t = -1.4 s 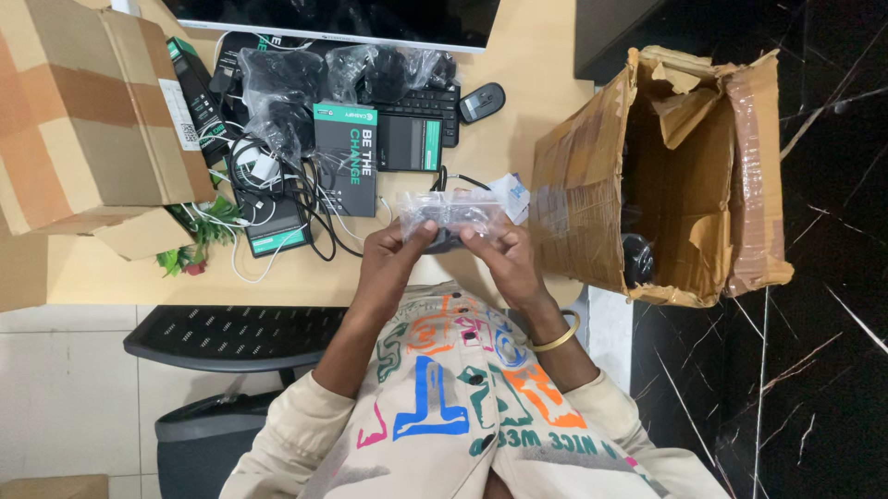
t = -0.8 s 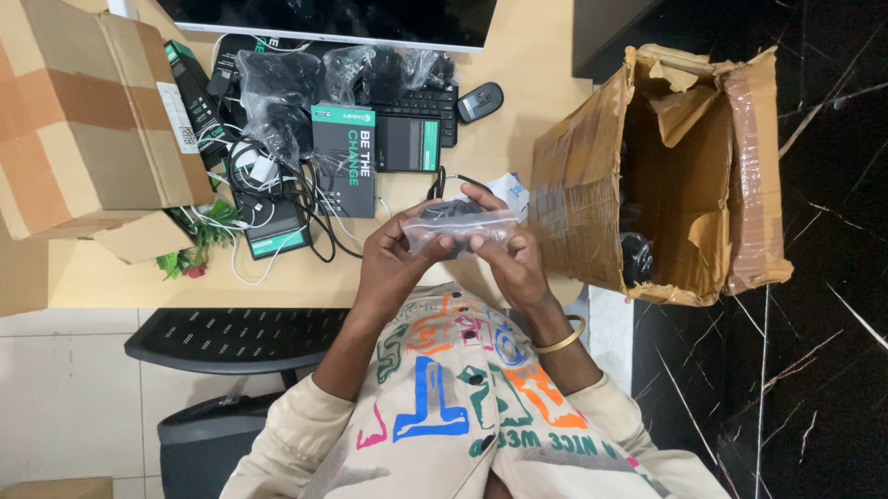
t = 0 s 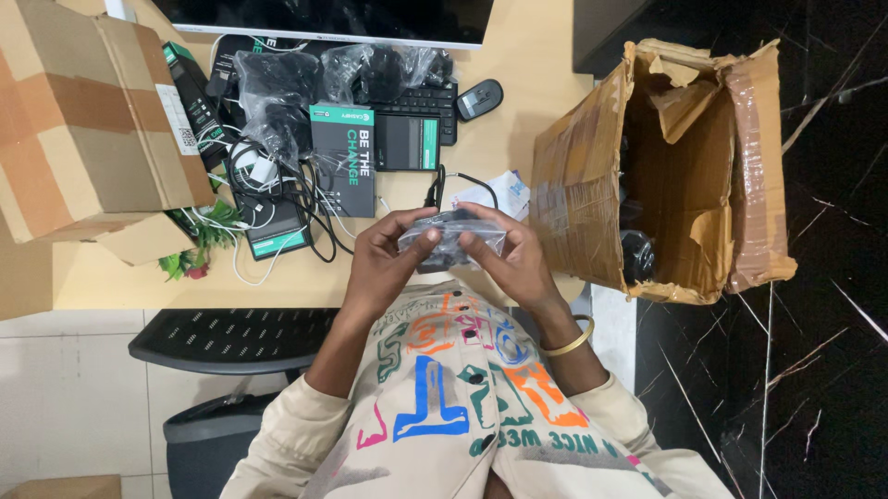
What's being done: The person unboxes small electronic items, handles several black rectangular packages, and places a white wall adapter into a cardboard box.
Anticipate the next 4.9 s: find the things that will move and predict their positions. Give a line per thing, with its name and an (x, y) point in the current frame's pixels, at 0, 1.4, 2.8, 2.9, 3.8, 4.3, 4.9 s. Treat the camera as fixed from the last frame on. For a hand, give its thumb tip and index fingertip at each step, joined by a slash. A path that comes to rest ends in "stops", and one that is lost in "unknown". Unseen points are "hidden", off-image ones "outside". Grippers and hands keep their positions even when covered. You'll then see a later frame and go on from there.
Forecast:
black item in clear plastic bag: (450, 241) (714, 219) hidden hidden hidden hidden hidden
black item in clear plastic bag: (279, 129) (279, 129) (279, 129) (279, 129) (295, 141) (424, 203) (428, 220)
left hand: (433, 237)/(436, 215) (668, 245)/(680, 232) (332, 245)/(271, 212) (313, 223)/(246, 201) (286, 159)/(280, 156) (393, 233)/(372, 182) (411, 222)/(419, 213)
right hand: (464, 241)/(458, 210) (756, 260)/(771, 251) (441, 261)/(438, 251) (433, 260)/(430, 250) (420, 248)/(417, 234) (429, 214)/(429, 199) (444, 213)/(439, 211)

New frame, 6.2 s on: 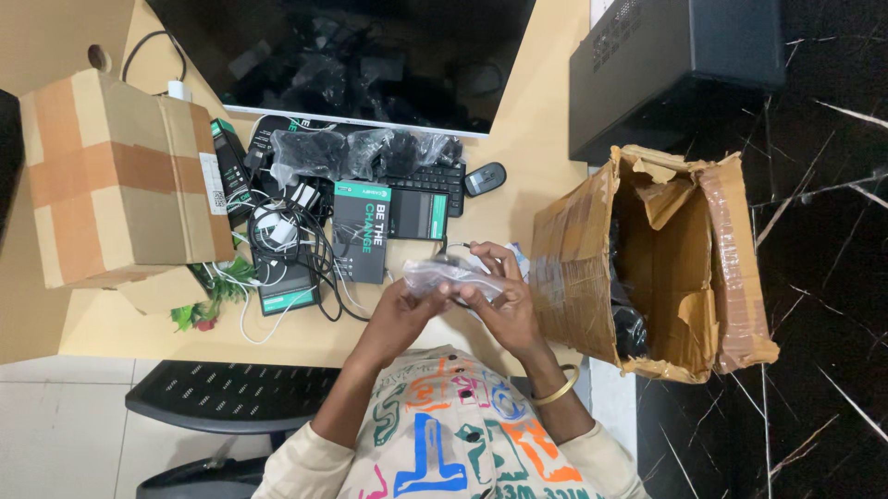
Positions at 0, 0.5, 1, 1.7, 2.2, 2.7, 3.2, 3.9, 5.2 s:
black item in clear plastic bag: (452, 280) (463, 275) (488, 310) (683, 305) (661, 277) hidden hidden hidden hidden
black item in clear plastic bag: (308, 152) (308, 152) (308, 152) (308, 152) (308, 152) (308, 152) (308, 152) (291, 142) (444, 256)
left hand: (444, 285)/(454, 281) (444, 296)/(455, 300) (480, 339)/(479, 287) (635, 315)/(680, 289) (627, 261)/(652, 243) (608, 310)/(623, 282) (428, 267)/(428, 253) (307, 159)/(303, 154) (426, 264)/(435, 254)
right hand: (464, 292)/(457, 284) (469, 316)/(484, 244) (498, 338)/(504, 284) (700, 345)/(714, 289) (691, 302)/(682, 265) (616, 337)/(627, 296) (464, 327)/(463, 292) (442, 308)/(443, 290) (478, 255)/(475, 259)

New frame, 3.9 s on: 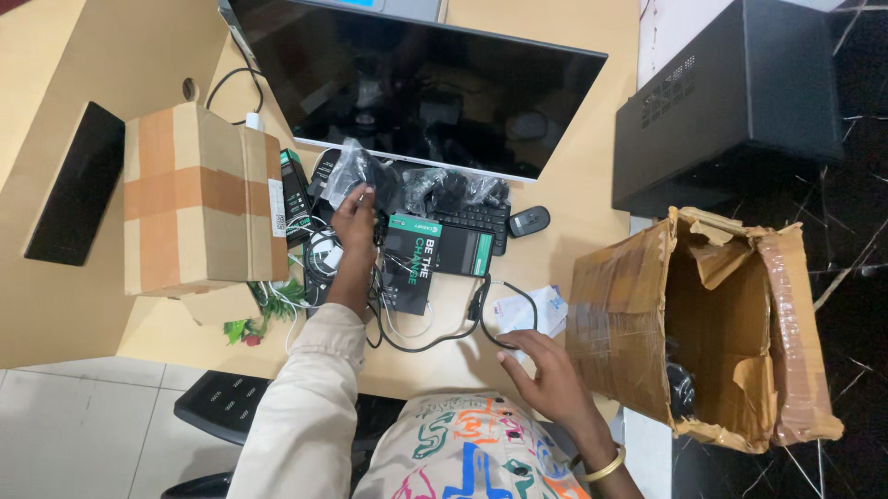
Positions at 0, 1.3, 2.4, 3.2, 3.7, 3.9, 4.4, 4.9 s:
black item in clear plastic bag: (359, 176) (506, 304) (512, 302) (506, 309) (509, 336) (539, 355) (685, 406) (683, 410)
left hand: (371, 193)/(367, 188) (491, 312)/(498, 303) (498, 319)/(503, 316) (502, 327)/(504, 313) (505, 339)/(504, 303) (540, 375)/(549, 343) (704, 449)/(733, 427) (716, 463)/(730, 433)
right hand: (501, 356)/(501, 338) (542, 309)/(538, 313) (529, 320)/(533, 286) (527, 329)/(530, 321) (541, 353)/(550, 310) (586, 391)/(594, 354) (764, 467)/(776, 412) (766, 467)/(763, 438)

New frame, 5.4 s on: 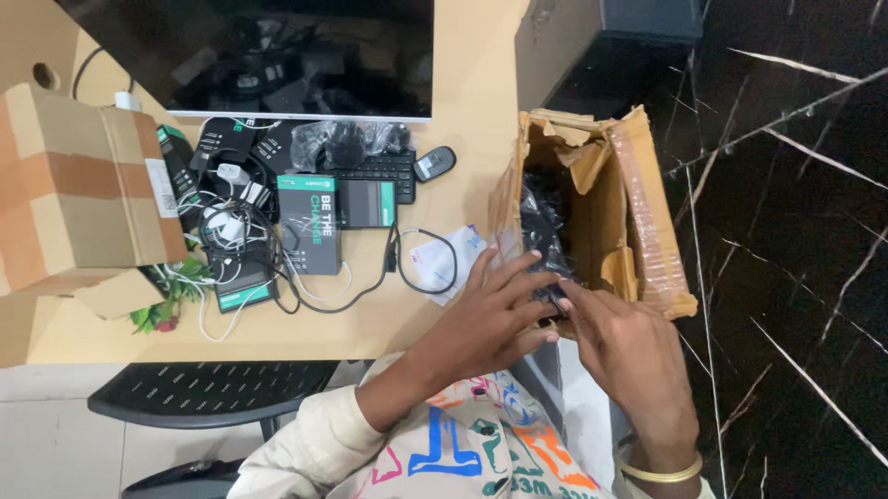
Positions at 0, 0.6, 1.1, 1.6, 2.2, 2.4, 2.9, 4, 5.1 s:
black item in clear plastic bag: (311, 144) (311, 144) (299, 140) (323, 153) (433, 263) (487, 267) (573, 269) hidden hidden
black item in clear plastic bag: (346, 144) (346, 144) (346, 144) (346, 144) (346, 144) (346, 144) (346, 144) (333, 147) (361, 222)
left hand: (552, 343)/(544, 315) (322, 219)/(308, 197) (296, 157)/(289, 146) (274, 158)/(279, 149) (400, 243)/(415, 234) (465, 279)/(473, 251) (551, 297)/(559, 263) (329, 156)/(291, 124) (329, 242)/(344, 234)
right hand: (571, 314)/(566, 285) (351, 297)/(353, 279) (345, 282)/(349, 268) (346, 261)/(347, 228) (435, 296)/(440, 263) (516, 302)/(517, 272) (615, 294)/(615, 260) (378, 296)/(374, 279) (341, 224)/(356, 176)

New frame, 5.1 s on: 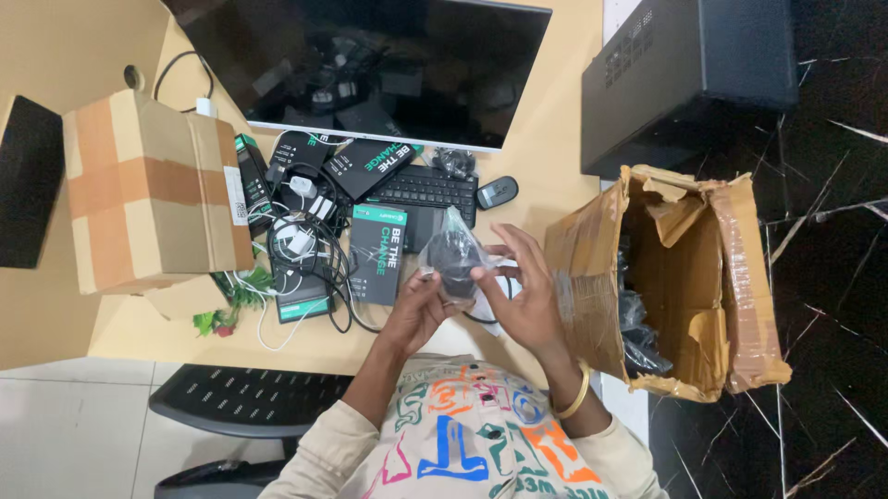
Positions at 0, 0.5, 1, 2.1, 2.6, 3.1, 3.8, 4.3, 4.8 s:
black item in clear plastic bag: (454, 255) (470, 283) (481, 280) (495, 291) (500, 290) (543, 321) (683, 319) (655, 213) (643, 193)
left hand: (435, 276)/(447, 269) (472, 293)/(460, 248) (466, 279)/(475, 274) (486, 303)/(494, 287) (499, 312)/(504, 294) (551, 353)/(554, 300) (691, 350)/(709, 346) (652, 233)/(680, 218) (633, 205)/(635, 201)
right hand: (477, 271)/(494, 227) (492, 287)/(489, 276) (508, 291)/(499, 283) (508, 298)/(501, 285) (516, 314)/(526, 308) (570, 362)/(589, 307) (736, 367)/(754, 337) (715, 239)/(714, 222) (649, 232)/(653, 242)

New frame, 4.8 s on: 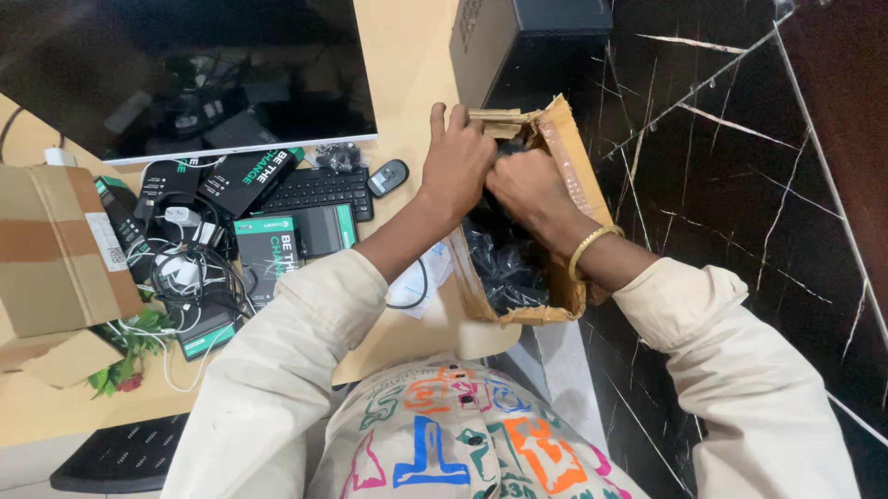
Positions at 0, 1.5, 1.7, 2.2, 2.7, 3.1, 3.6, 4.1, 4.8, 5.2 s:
black item in clear plastic bag: (339, 157) (341, 161) (343, 161) (345, 179) (336, 236) (332, 250) (336, 246) (329, 248) (317, 266) (330, 280)
left hand: (474, 158)/(478, 154) (352, 186)/(344, 151) (353, 191)/(352, 160) (334, 185)/(328, 185) (331, 271)/(321, 267) (327, 271)/(333, 246) (319, 257)/(330, 247) (307, 264)/(317, 251) (302, 259)/(293, 264) (326, 301)/(327, 266)
right hand: (506, 183)/(512, 191) (499, 220)/(499, 221) (447, 214)/(438, 178) (356, 249)/(353, 241) (359, 220)/(351, 224) (342, 237)/(334, 243) (338, 248)/(338, 243) (338, 257)/(338, 233) (338, 259)/(341, 216) (356, 289)/(339, 259)

